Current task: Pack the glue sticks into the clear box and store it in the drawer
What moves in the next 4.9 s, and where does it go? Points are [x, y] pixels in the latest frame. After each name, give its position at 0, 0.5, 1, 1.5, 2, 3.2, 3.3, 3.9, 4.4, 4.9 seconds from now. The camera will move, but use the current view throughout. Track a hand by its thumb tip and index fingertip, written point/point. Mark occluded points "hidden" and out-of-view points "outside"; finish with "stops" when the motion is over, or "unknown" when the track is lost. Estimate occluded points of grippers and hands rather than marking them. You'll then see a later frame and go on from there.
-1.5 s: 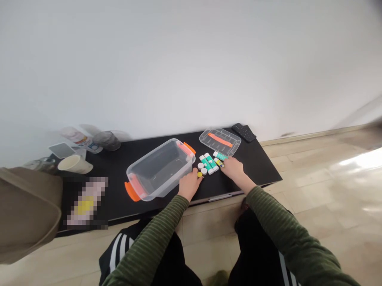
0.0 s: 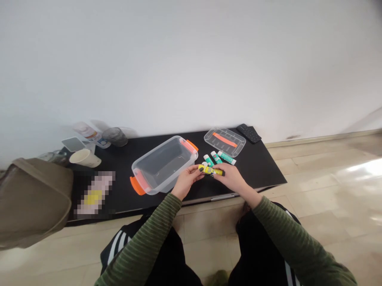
yellow glue stick: [213, 171] [209, 172] [200, 177] [198, 173] stops
green and white glue stick: [227, 158] [227, 158] [227, 158] [227, 158] [227, 156] [222, 154] [217, 156] [209, 166] [206, 166] [205, 166]
left hand: [203, 169]/[204, 167] [203, 169]/[203, 167] [200, 167]/[198, 168] [198, 163]/[195, 163] [198, 157]/[195, 153] [200, 152]/[199, 151] [198, 153]/[198, 151] [197, 155]/[196, 155] [195, 158]/[193, 158] [197, 159]/[196, 157]
right hand: [215, 175]/[211, 170] [212, 177]/[210, 173] [209, 178]/[210, 177] [221, 166]/[220, 165] [230, 160]/[229, 157] [224, 161]/[223, 156] [220, 164]/[218, 159] [213, 172]/[209, 166] [210, 172]/[207, 165] [207, 171]/[204, 169]

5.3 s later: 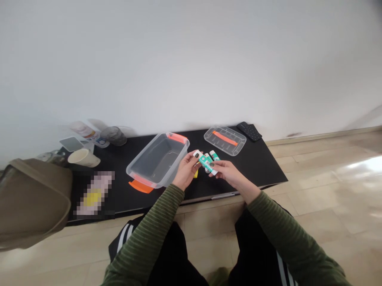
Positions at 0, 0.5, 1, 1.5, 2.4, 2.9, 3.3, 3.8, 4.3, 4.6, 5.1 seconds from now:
green and white glue stick: [207, 164] [224, 152] [224, 156] stops
green and white glue stick: [215, 156] [215, 156] [215, 156] [215, 156] [211, 160] [202, 164] [204, 165] [205, 164] [206, 165] [207, 166] [218, 157]
white glue cap: [198, 155] [217, 147] [218, 151] stops
white glue cap: [208, 169] [208, 169] [208, 169] [207, 172] [198, 162] [192, 158] [197, 160] [196, 160] [197, 161] [200, 160] [212, 154]
left hand: [199, 156]/[198, 153] [207, 171]/[210, 167] [207, 173]/[207, 170] [206, 175]/[206, 171] [201, 162]/[197, 160] [192, 158]/[191, 158] [194, 159]/[192, 157] [196, 160]/[195, 158] [197, 161]/[197, 157] [201, 161]/[201, 157] [203, 169]/[203, 162]
right hand: [208, 166]/[208, 166] [227, 156]/[226, 153] [227, 160]/[228, 158] [220, 159]/[220, 158] [216, 161]/[217, 160] [210, 168]/[208, 163] [212, 167]/[209, 161] [212, 167]/[208, 161] [208, 168]/[206, 165] [208, 168]/[207, 169] [220, 159]/[222, 157]

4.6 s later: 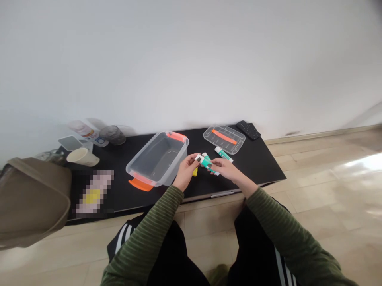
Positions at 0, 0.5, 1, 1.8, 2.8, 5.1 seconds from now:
clear box with orange latches: [158, 160] [158, 160] [158, 160] [158, 160] [158, 160] [174, 164]
green and white glue stick: [207, 164] [218, 156] [217, 155] [216, 158] stops
green and white glue stick: [210, 162] [210, 162] [210, 162] [207, 160] [208, 160] [159, 183]
white glue cap: [199, 158] [212, 152] stops
white glue cap: [204, 163] [204, 163] [203, 162] [198, 159] [196, 157] [154, 182]
left hand: [201, 159]/[201, 155] [203, 167]/[203, 160] [202, 165]/[202, 161] [198, 158]/[198, 158] [195, 156]/[196, 157] [150, 166]/[149, 160]
right hand: [207, 166]/[207, 167] [219, 158]/[221, 156] [219, 158]/[222, 156] [209, 164]/[211, 163] [211, 164]/[207, 157] [166, 186]/[165, 180]

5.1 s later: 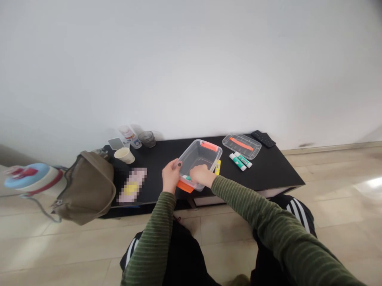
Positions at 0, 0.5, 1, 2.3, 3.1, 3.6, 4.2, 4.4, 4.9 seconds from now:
clear box with orange latches: [199, 164] [202, 163] [209, 163] [213, 163] stops
yellow glue stick: [218, 168] [218, 168] [226, 169] [212, 170] [214, 162] stops
yellow glue cap: [219, 162] [224, 163] [228, 164] [206, 169] [207, 162] stops
green and white glue stick: [238, 162] [238, 162] [238, 162] [238, 162] [238, 162] [237, 161] [241, 154] [240, 143] [209, 166]
green and white glue stick: [189, 179] [206, 178] stops
white glue cap: [232, 156] [232, 156] [232, 156] [232, 156] [232, 156] [232, 156] [239, 149] [237, 134] [202, 164]
white glue cap: [184, 177] [198, 173] stops
left hand: [181, 163]/[179, 159] [185, 162]/[184, 158] [192, 161]/[191, 157] [194, 161]/[194, 156] stops
right hand: [194, 182]/[192, 178] [207, 155]/[206, 155] [228, 168]/[232, 169] [214, 173]/[213, 170] [242, 152]/[240, 149] [238, 163]/[240, 163] [242, 158]/[245, 160] [238, 151]/[239, 148] [211, 172]/[215, 167]

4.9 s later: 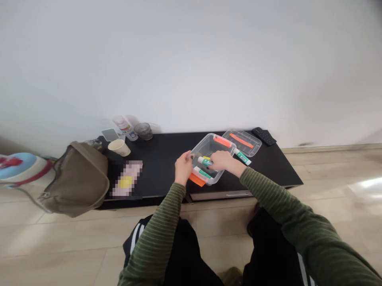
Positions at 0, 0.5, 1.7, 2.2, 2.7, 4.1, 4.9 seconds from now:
clear box with orange latches: [212, 159] [213, 159] [213, 159] [213, 159] [214, 159] [215, 159] [221, 160]
clear lid with orange handle: [242, 142] [242, 142] [242, 142] [242, 142] [242, 142] [243, 140] [254, 133]
green and white glue stick: [243, 157] [243, 157] [240, 156] [239, 158] [245, 142] [218, 166] [218, 166]
green and white glue stick: [207, 162] [206, 169] [210, 170] stops
white glue cap: [236, 152] [236, 152] [235, 152] [234, 153] [245, 133] [214, 157] [214, 157]
left hand: [192, 157]/[193, 151] [192, 157]/[193, 151] [193, 156]/[192, 152] [193, 157]/[192, 152] [192, 157]/[192, 151] [196, 156]/[196, 151] [206, 148]/[205, 146]
right hand: [209, 168]/[213, 164] [211, 174]/[211, 169] [241, 158]/[243, 158] [238, 161]/[240, 159] [242, 146]/[243, 143] [241, 146]/[241, 139] [269, 137]/[269, 138]

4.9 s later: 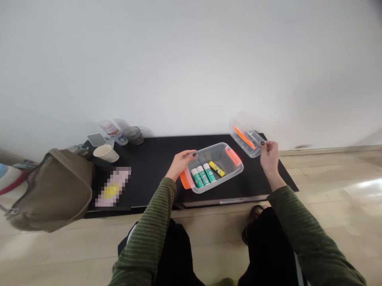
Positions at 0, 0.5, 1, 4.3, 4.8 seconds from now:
clear lid with orange handle: [247, 138] [230, 151] [216, 166] [214, 161] [213, 159]
left hand: [196, 155]/[197, 152] [184, 153]/[188, 160] [194, 163]/[194, 164] [195, 165]/[191, 161] [195, 164]/[192, 161]
right hand: [262, 143]/[263, 144] [258, 135]/[255, 144] [227, 139]/[227, 145] unknown

